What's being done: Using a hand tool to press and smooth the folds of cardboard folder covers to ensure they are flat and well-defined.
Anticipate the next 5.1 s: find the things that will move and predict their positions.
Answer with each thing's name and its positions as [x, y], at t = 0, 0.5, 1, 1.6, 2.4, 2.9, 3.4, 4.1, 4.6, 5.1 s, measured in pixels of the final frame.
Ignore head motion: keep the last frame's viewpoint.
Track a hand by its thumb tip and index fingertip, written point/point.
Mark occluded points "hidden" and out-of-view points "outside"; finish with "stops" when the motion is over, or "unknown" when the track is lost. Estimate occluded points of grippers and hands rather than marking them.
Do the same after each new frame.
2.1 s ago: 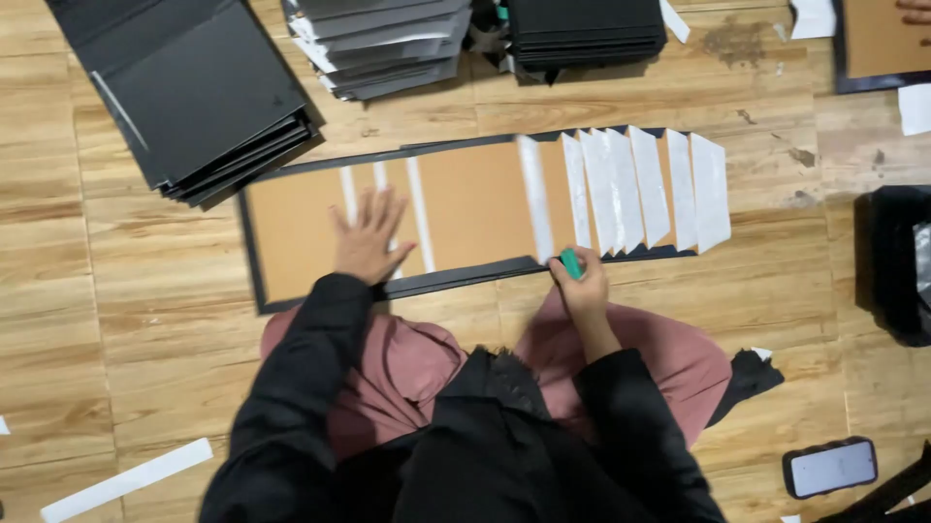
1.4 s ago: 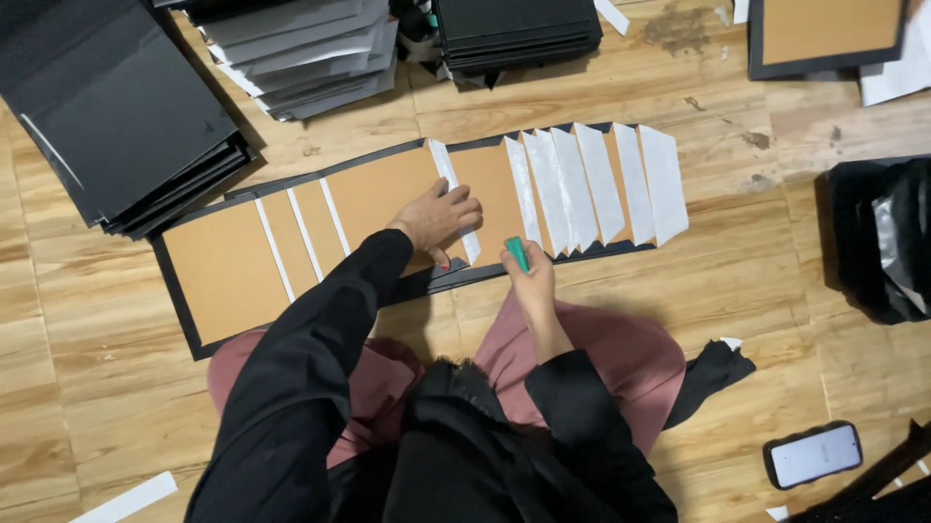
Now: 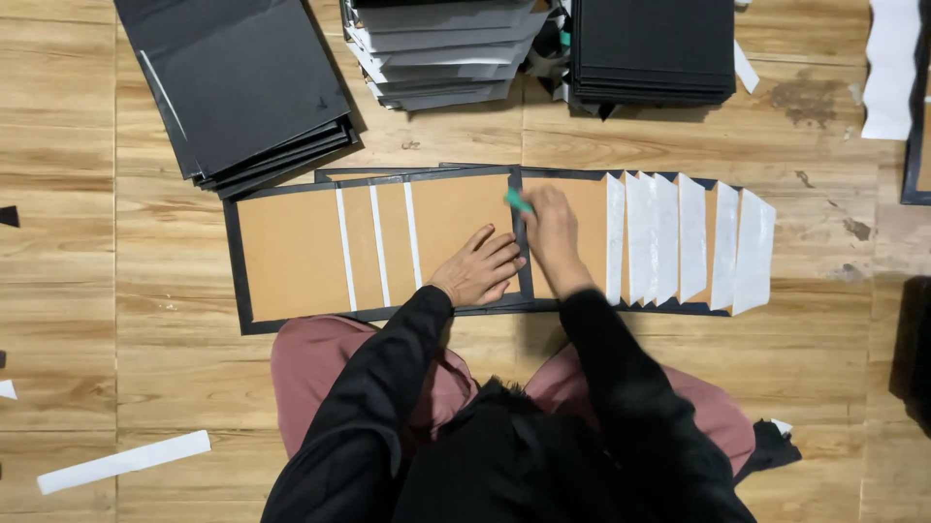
green hand tool: [518, 200] [510, 328] [517, 281] [493, 269] [340, 502] [229, 205] [606, 288] [627, 292] [569, 249] [550, 246]
black and tan folder cover: [378, 247] [376, 243] [368, 255] [349, 247] [283, 333] [216, 96] [270, 97] stops
black and tan folder cover: [579, 218] [579, 218] [579, 218] [579, 218] [579, 218] [579, 218] [469, 229] [404, 235] [390, 247] [392, 248]
left hand: [509, 284]/[523, 261] [506, 285]/[521, 255] [458, 321]/[441, 279] [340, 241]/[300, 257] [111, 322]/[124, 304] outside [435, 279]/[432, 234] [508, 296]/[573, 263] [524, 294]/[549, 268] [525, 283]/[529, 269]
right hand: [520, 215]/[524, 203] [516, 337]/[515, 325] [495, 292]/[518, 282] [471, 289]/[496, 280] [353, 492]/[287, 511] [253, 167]/[212, 165] [586, 284]/[614, 276] [633, 289]/[623, 271] [563, 252]/[575, 232] [543, 249]/[552, 241]

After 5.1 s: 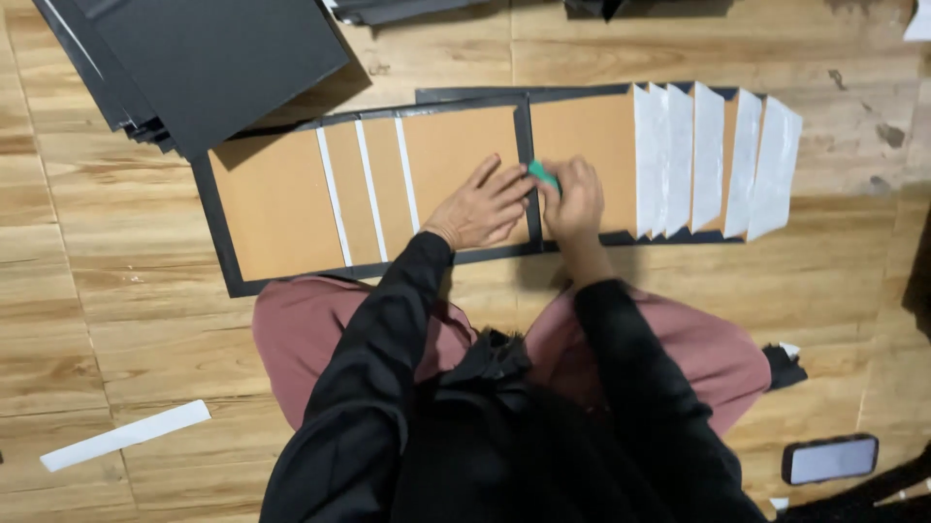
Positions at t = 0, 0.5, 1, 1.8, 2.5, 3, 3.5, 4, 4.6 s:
green hand tool: [544, 176] [539, 275] [623, 258] [844, 123] [573, 118] [588, 242] [617, 223] [618, 218] [667, 219]
black and tan folder cover: [367, 192] [341, 213] [176, 244] stops
black and tan folder cover: [589, 138] [589, 138] [541, 163] [534, 168] [493, 172] [497, 173] [501, 170] [410, 171] [390, 189]
black and tan folder cover: [659, 158] [659, 158] [659, 158] [659, 158] [659, 158] [659, 158] [659, 158] [543, 176] [526, 160]
left hand: [518, 221]/[522, 204] [486, 222]/[517, 193] [630, 200]/[675, 192] [583, 230]/[617, 202] [564, 221]/[572, 205] [558, 222]/[598, 206] [563, 220]/[589, 207] [480, 221]/[501, 210] [597, 190]/[615, 184]
right hand: [536, 180]/[546, 170] [535, 281]/[541, 263] [619, 232]/[626, 239] [846, 122]/[833, 134] [574, 132]/[580, 116] [591, 253]/[596, 240] [598, 227]/[615, 222] [603, 232]/[615, 222] [652, 227]/[661, 212]

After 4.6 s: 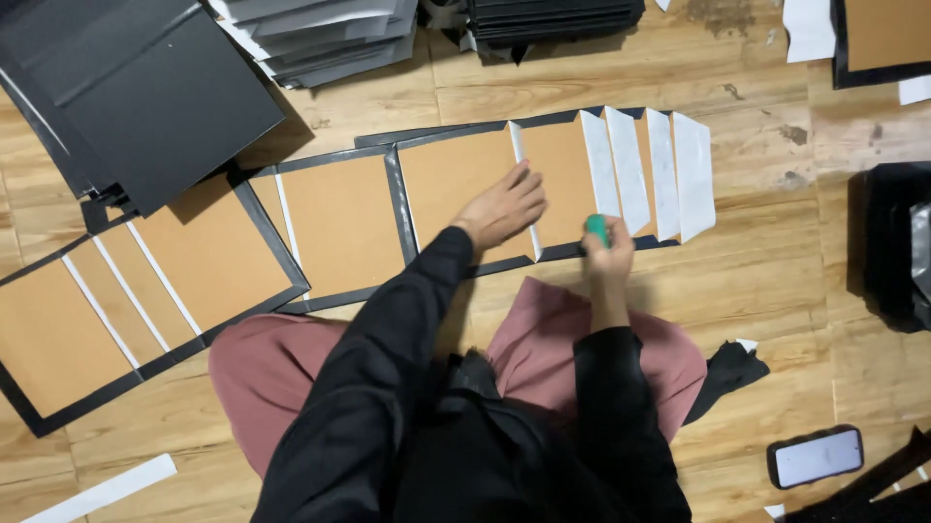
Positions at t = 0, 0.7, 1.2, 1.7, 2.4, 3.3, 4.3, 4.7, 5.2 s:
green hand tool: [596, 230] [502, 137] [531, 261] [519, 184] [588, 233] [579, 270] [568, 242] [599, 244] [534, 133]
black and tan folder cover: [458, 189] [452, 190] [449, 195] [448, 189] [453, 197] [428, 204] stops
black and tan folder cover: [567, 177] [567, 177] [567, 177] [567, 177] [567, 177] [523, 181] [494, 174] stops
left hand: [530, 210]/[545, 203] [508, 219]/[509, 212] [511, 216]/[509, 212] [505, 212]/[502, 209] [506, 220]/[520, 212] [540, 239]/[553, 197] [564, 221]/[573, 205] [532, 248]/[563, 206] [538, 241]/[544, 215]
right hand: [585, 238]/[590, 223] [504, 150]/[504, 133] [527, 271]/[533, 254] [517, 192]/[527, 187] [591, 242]/[592, 231] [567, 249]/[574, 258] [546, 244]/[570, 235] [615, 228]/[607, 219] [536, 145]/[537, 130]

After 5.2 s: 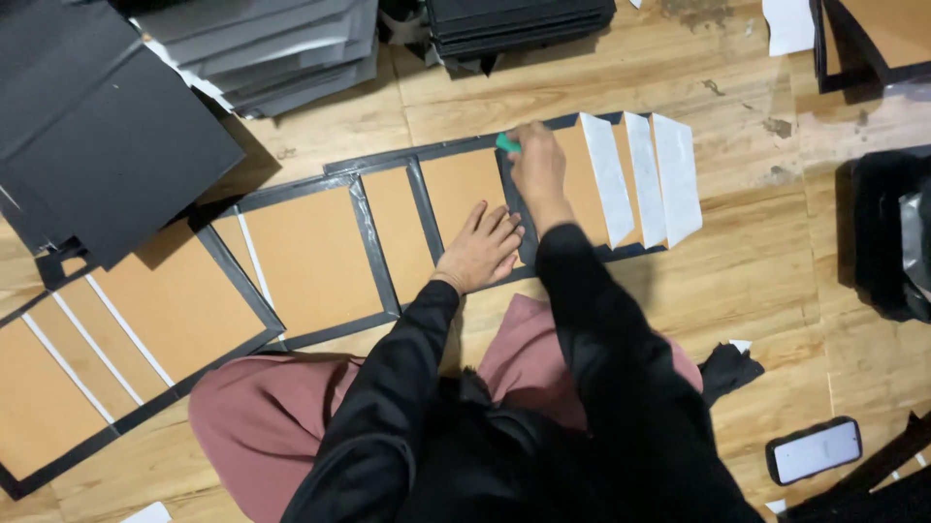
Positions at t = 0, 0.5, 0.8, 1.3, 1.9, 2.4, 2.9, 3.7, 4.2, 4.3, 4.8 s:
green hand tool: [508, 144] [533, 229] [536, 257] [542, 212] [552, 251] [626, 233] [606, 224] [524, 225] [504, 202] [514, 246] [525, 255]
black and tan folder cover: [470, 196] [469, 198] [468, 200] [469, 189] [465, 188] [432, 197] [424, 211] stops
black and tan folder cover: [591, 182] [591, 182] [591, 182] [591, 182] [591, 182] [539, 214] [538, 206] [468, 206] [460, 203] [462, 208] [462, 215]
left hand: [518, 258]/[522, 230] [513, 254]/[516, 240] [506, 254]/[514, 232] [507, 250]/[517, 227] [505, 258]/[549, 227] [448, 275]/[462, 256] [566, 228]/[583, 209] [502, 268]/[517, 238] [503, 265]/[495, 252] [502, 263]/[495, 249] [488, 273]/[495, 248]
right hand: [511, 156]/[511, 141] [537, 240]/[541, 227] [535, 264]/[540, 254] [537, 221]/[545, 209] [551, 256]/[561, 242] [595, 231]/[631, 229] [572, 237]/[601, 231] [519, 232]/[521, 214] [503, 211]/[506, 198] [508, 253]/[516, 238] [518, 262]/[522, 247]

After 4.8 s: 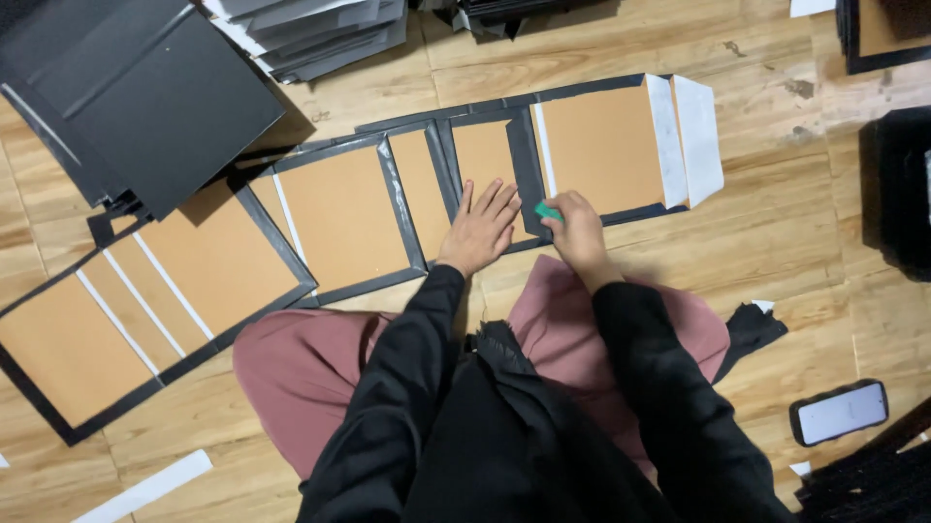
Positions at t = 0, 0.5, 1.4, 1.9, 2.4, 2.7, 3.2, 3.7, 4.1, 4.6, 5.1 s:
green hand tool: [548, 212] [521, 143] [668, 196] [642, 189] [644, 204] [580, 178] [554, 107] [564, 155] [567, 191] [679, 233] [687, 204]
black and tan folder cover: [605, 150] [605, 150] [605, 150] [574, 162] [550, 147] [541, 133] [526, 123] [527, 131] [534, 120] [530, 149] [535, 152]
black and tan folder cover: [698, 139] [698, 139] [698, 139] [698, 139] [698, 139] [698, 139] [698, 139] [698, 139] [698, 139] [698, 139] [652, 143]
left hand: [513, 227]/[520, 203] [508, 226]/[514, 205] [496, 243]/[520, 217] [522, 217]/[543, 192] [571, 207]/[595, 178] [556, 216]/[573, 175] [553, 209]/[567, 177] [545, 208]/[548, 190] [549, 201]/[567, 165] [563, 214]/[580, 192] [582, 214]/[584, 187]
right hand: [542, 219]/[545, 205] [521, 154]/[525, 138] [654, 189]/[672, 194] [612, 192]/[635, 189] [646, 186]/[632, 184] [577, 187]/[583, 171] [552, 122]/[560, 102] [560, 159]/[569, 148] [563, 175]/[564, 174] [707, 207]/[694, 218] [665, 196]/[682, 207]

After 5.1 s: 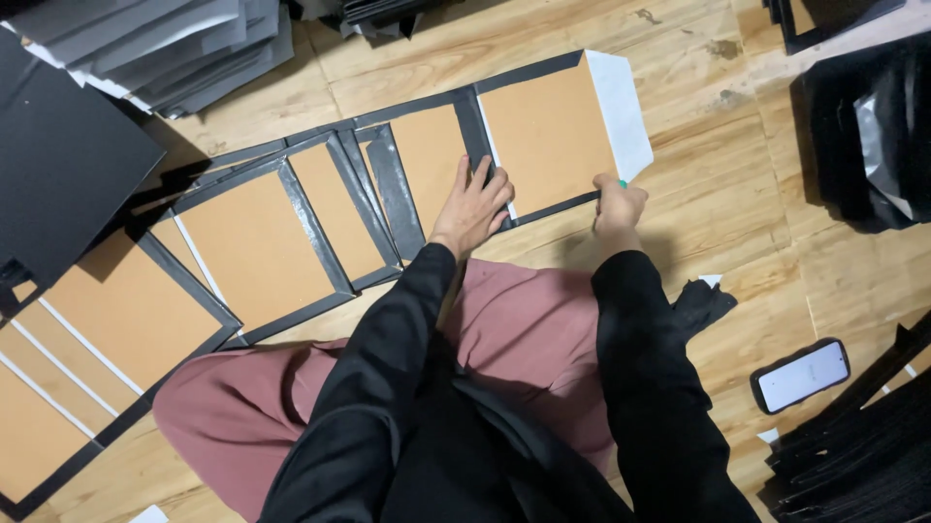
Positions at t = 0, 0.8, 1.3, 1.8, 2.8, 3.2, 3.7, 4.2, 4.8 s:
green hand tool: [621, 186] [604, 218] [636, 190] [609, 181] [548, 63] [579, 186] [562, 124] [584, 75] [581, 197]
black and tan folder cover: [553, 138] [548, 139] [554, 133] [532, 132] [527, 134] [532, 118] [534, 146] stops
left hand: [508, 214]/[505, 187] [503, 214]/[502, 187] [498, 214]/[496, 191] [626, 157]/[650, 143] [568, 201]/[568, 184] [566, 175]/[566, 156] [521, 228]/[518, 178] [521, 225]/[515, 178] [463, 234]/[454, 195]
right hand: [598, 180]/[618, 190] [595, 187]/[605, 188] [608, 178]/[629, 172] [601, 187]/[617, 158] [546, 78]/[544, 55] [588, 192]/[579, 182] [565, 132]/[564, 117] [575, 85]/[581, 66] [570, 207]/[573, 189]

